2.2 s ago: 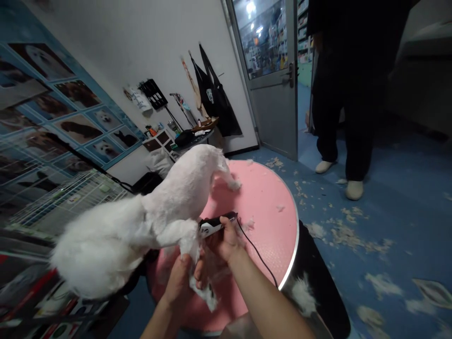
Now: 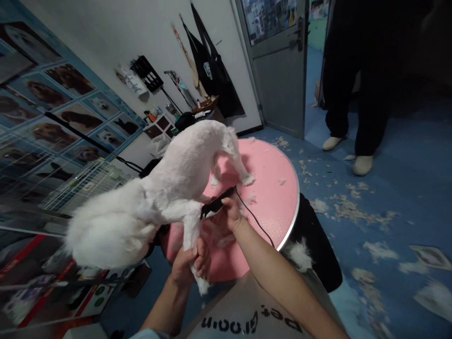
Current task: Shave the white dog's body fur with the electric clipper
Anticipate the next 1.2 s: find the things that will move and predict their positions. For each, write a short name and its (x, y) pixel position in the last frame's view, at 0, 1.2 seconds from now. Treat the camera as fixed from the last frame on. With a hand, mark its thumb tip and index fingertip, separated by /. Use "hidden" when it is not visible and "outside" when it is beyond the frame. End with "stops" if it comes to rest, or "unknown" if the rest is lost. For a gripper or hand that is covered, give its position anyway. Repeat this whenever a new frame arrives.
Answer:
left hand: (197, 250)/(201, 258) (177, 258)/(186, 267)
right hand: (219, 203)/(214, 200) (207, 205)/(214, 196)

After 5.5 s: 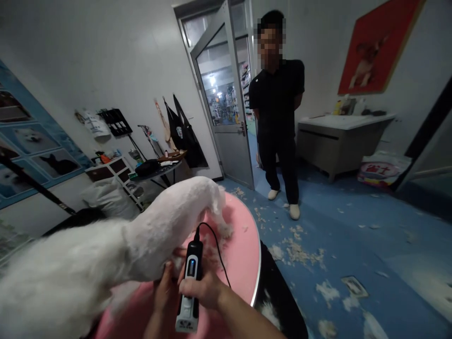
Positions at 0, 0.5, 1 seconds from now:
black and white electric clipper: (191, 282) (198, 281) (224, 249)
white dog: hidden (149, 239) (163, 226)
right hand: (179, 289)/(173, 264) (191, 278)/(188, 266) (224, 250)/(222, 241)

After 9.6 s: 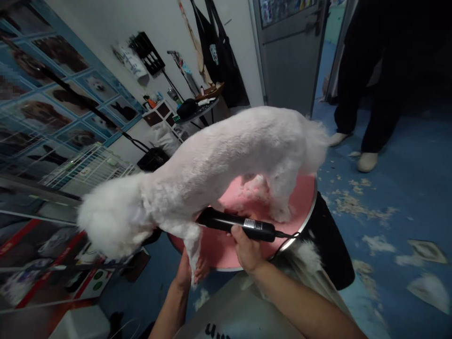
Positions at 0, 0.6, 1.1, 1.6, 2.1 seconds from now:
black and white electric clipper: (236, 224) (223, 210) (220, 212) (215, 210) (219, 206)
right hand: (227, 224)/(233, 216) (225, 211)/(227, 202) (217, 213)/(219, 205) (216, 203)/(217, 202) (219, 200)/(221, 201)

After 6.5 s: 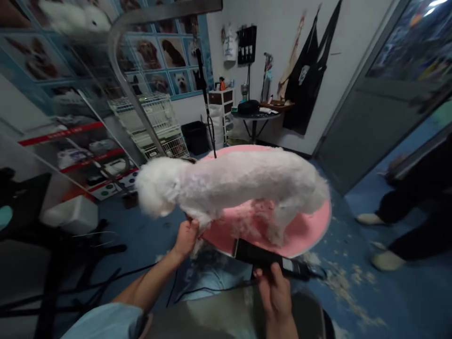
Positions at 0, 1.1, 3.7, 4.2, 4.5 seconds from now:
black and white electric clipper: (270, 261) (240, 227) (215, 217) (213, 211) (216, 212)
white dog: (233, 182) (236, 169) (245, 167) (244, 164) (241, 163)
left hand: (198, 219)/(202, 232) (180, 226)/(178, 249) (179, 228)/(169, 247) stops
right hand: (273, 260)/(267, 256) (244, 223)/(235, 221) (218, 208)/(209, 213) (215, 206)/(209, 209) (217, 206)/(213, 209)

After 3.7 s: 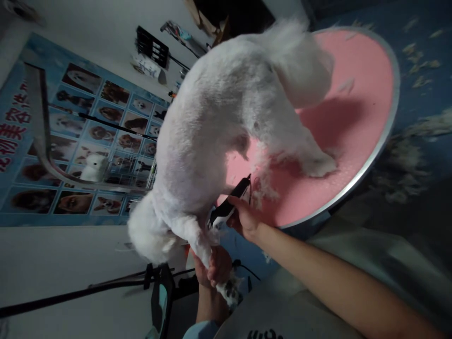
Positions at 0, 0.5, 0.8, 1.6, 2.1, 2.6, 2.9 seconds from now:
black and white electric clipper: (229, 204) (224, 201) (230, 198) (226, 201) (223, 205) stops
white dog: (205, 137) (200, 136) (199, 138) (201, 134) (199, 134) (199, 121) (199, 121)
left hand: (191, 248)/(208, 265) (192, 248)/(210, 266) (193, 248)/(211, 266) (192, 252)/(212, 272) (187, 252)/(209, 276) (190, 252)/(206, 270) (186, 252)/(206, 273)
right hand: (221, 196)/(222, 205) (221, 196)/(221, 202) (224, 193)/(224, 199) (221, 198)/(220, 201) (220, 204)/(219, 203) (218, 200)/(218, 206) (214, 204)/(216, 208)

